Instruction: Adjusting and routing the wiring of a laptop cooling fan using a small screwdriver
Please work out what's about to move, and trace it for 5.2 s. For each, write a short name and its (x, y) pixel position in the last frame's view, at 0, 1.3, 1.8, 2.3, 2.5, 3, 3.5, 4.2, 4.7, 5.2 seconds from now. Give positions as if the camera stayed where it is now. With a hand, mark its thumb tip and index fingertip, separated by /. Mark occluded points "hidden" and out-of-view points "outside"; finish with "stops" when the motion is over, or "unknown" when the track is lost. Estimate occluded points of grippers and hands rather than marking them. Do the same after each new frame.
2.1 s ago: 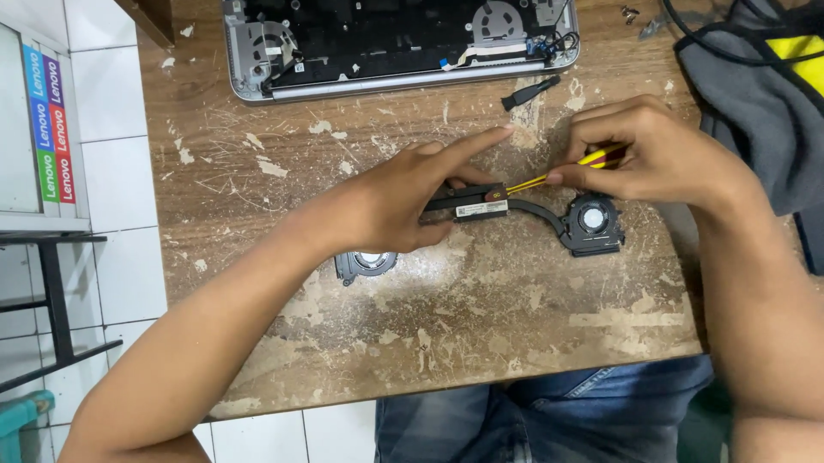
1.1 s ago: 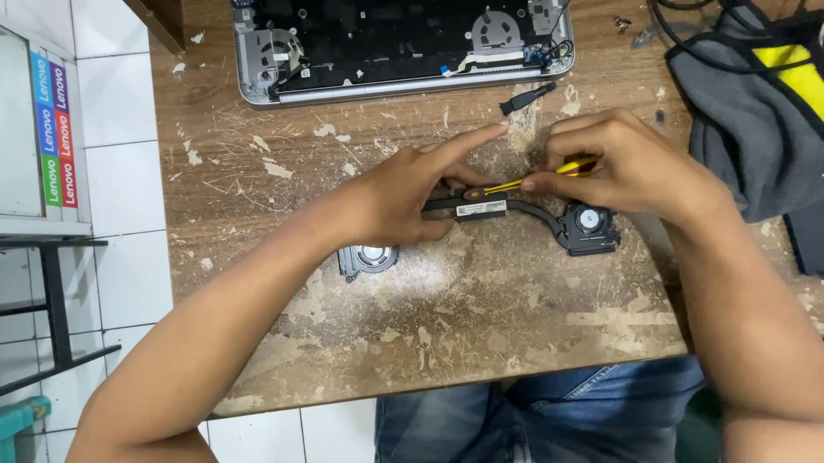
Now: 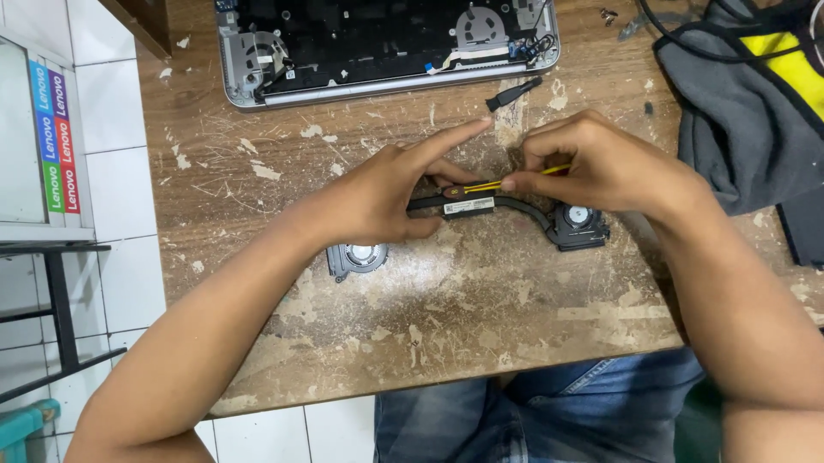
yellow toothbrush: (516, 181) (523, 181) (542, 168) (511, 173) (528, 168) (535, 168) (526, 172) (537, 169) (511, 173) (503, 173)
right hand: (508, 189)/(553, 189) (515, 191)/(554, 188) (531, 180)/(560, 177) (503, 182)/(541, 172) (517, 181)/(545, 172) (523, 181)/(543, 176) (523, 184)/(550, 178) (526, 183)/(552, 177) (500, 191)/(526, 179) (495, 192)/(522, 177)

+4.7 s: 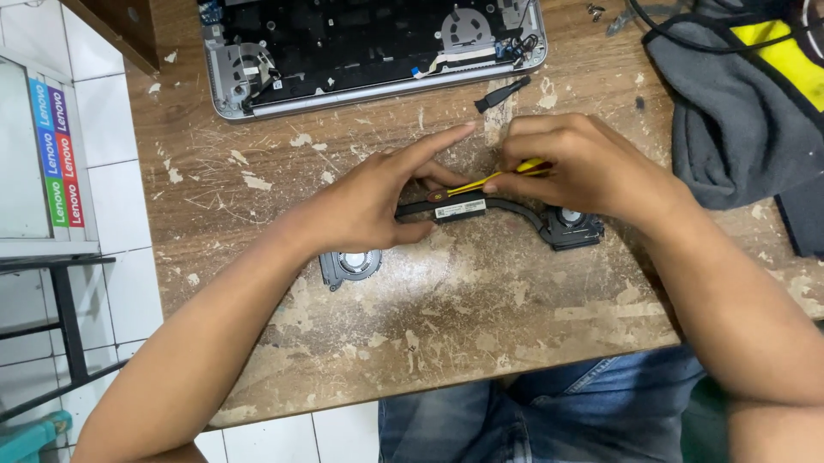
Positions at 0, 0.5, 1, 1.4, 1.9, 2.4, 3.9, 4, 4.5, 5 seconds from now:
yellow toothbrush: (501, 175) (493, 175) (510, 160) (540, 172) (529, 179) (517, 180) (538, 186) (545, 184) (550, 180) (510, 191)
right hand: (490, 193)/(516, 181) (485, 194)/(512, 178) (502, 176)/(531, 159) (530, 178)/(566, 169) (520, 198)/(553, 184) (505, 196)/(549, 184) (530, 199)/(574, 185) (536, 200)/(577, 186) (544, 197)/(586, 186) (504, 209)/(537, 194)

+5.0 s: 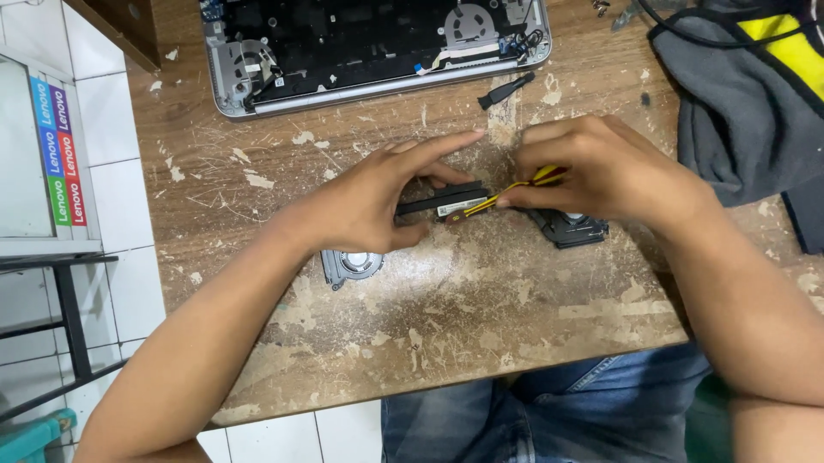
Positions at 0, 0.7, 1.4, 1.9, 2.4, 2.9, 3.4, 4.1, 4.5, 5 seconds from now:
yellow toothbrush: (512, 188) (486, 194) (500, 169) (490, 177) (481, 179) (538, 156) (550, 152) (539, 177) (542, 177) (528, 180)
right hand: (506, 206)/(539, 192) (478, 207)/(501, 195) (489, 182)/(526, 173) (479, 184)/(507, 175) (472, 192)/(505, 179) (525, 165)/(564, 157) (538, 169)/(578, 155) (534, 196)/(573, 179) (535, 198)/(573, 175) (522, 203)/(549, 186)

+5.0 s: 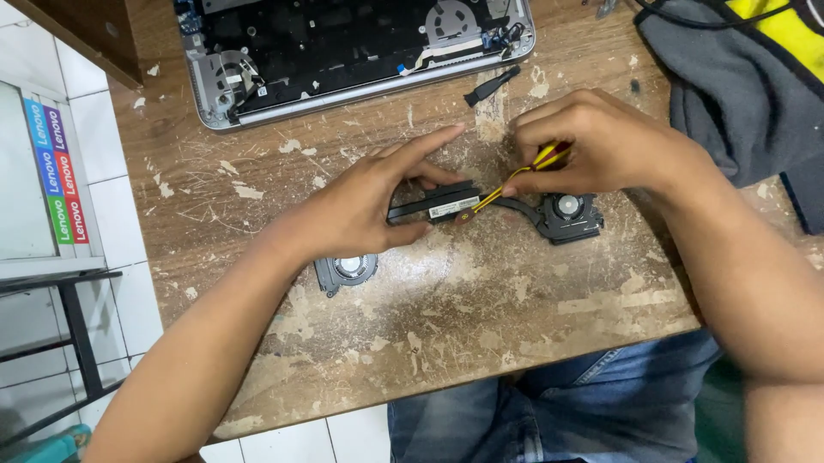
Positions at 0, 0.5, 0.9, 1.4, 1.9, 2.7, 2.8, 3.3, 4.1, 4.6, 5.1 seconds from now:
yellow toothbrush: (516, 174) (487, 184) (474, 188) (463, 182) (484, 176) (511, 167) (506, 168) (511, 163) (518, 155) (516, 137) (498, 138)
left hand: (428, 238)/(460, 123) (402, 228)/(458, 137) (385, 174)/(461, 136) (353, 145)/(459, 142) (347, 129)/(447, 126) (390, 155)/(448, 144) (395, 157)/(448, 145) (400, 161)/(448, 147) (421, 178)/(452, 150) (450, 246)/(453, 173) (456, 225)/(442, 188)
right hand: (511, 197)/(538, 179) (478, 200)/(517, 183) (466, 201)/(489, 180) (467, 192)/(493, 177) (485, 191)/(525, 175) (503, 180)/(543, 168) (499, 182)/(542, 169) (508, 178)/(548, 164) (516, 170)/(547, 151) (512, 153)/(533, 132) (496, 160)/(528, 148)

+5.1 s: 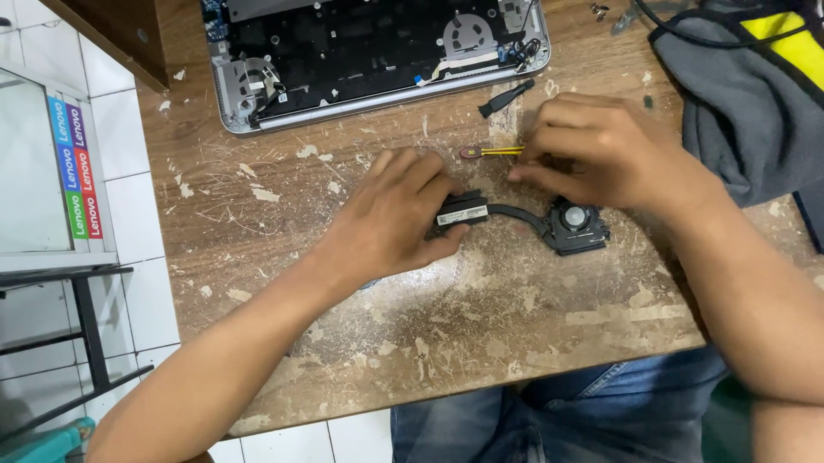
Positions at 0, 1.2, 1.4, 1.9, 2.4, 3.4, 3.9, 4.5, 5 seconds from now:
black dual-fan laptop heatsink assembly: (461, 212) (520, 179) (539, 166) (552, 158) (543, 162) (544, 172) (545, 172) (541, 173) (536, 169)
left hand: (470, 236)/(457, 199) (494, 211)/(480, 155) (463, 196)/(452, 164) (449, 201)/(451, 194) (450, 202)/(444, 194) (444, 209)/(444, 210) (444, 211)/(446, 210) (443, 205)/(441, 211) (429, 191)/(433, 199)
right hand: (511, 173)/(544, 162) (520, 168)/(533, 166) (530, 155)/(574, 159) (530, 155)/(563, 156) (520, 177)/(545, 166) (524, 186)/(573, 182) (523, 188)/(570, 184) (521, 187)/(561, 183) (518, 187)/(542, 179)

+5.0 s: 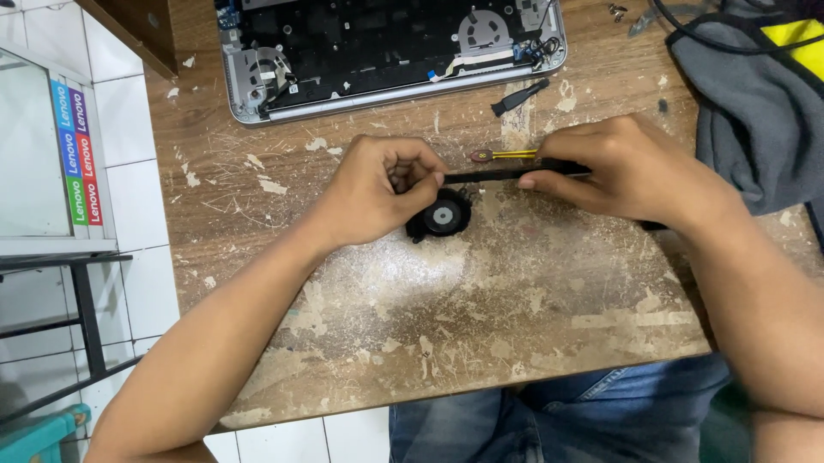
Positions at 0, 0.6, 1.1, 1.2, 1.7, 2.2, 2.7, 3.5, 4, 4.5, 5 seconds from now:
yellow toothbrush: (532, 153) (532, 153) (533, 148) (535, 150) (534, 143) (514, 177) (463, 200) (464, 206) (467, 236) (490, 225) (505, 221)
black dual-fan laptop heatsink assembly: (548, 168) (543, 174) (551, 181) (551, 182) (549, 183) (540, 183) stops
left hand: (438, 188)/(442, 196) (428, 181)/(454, 182) (439, 199)/(457, 189) (439, 200)/(456, 189) (442, 183)/(457, 185) (428, 142)/(460, 163) (429, 142)/(458, 164) (439, 203)/(455, 185) stops
right hand: (529, 186)/(554, 179) (523, 190)/(542, 177) (531, 166)/(536, 149) (536, 153)/(544, 136) (544, 151)/(542, 136) (526, 182)/(526, 176) (472, 206)/(480, 195) (465, 217)/(477, 209) (469, 234)/(477, 225) (487, 236)/(492, 226) (505, 231)/(514, 226)

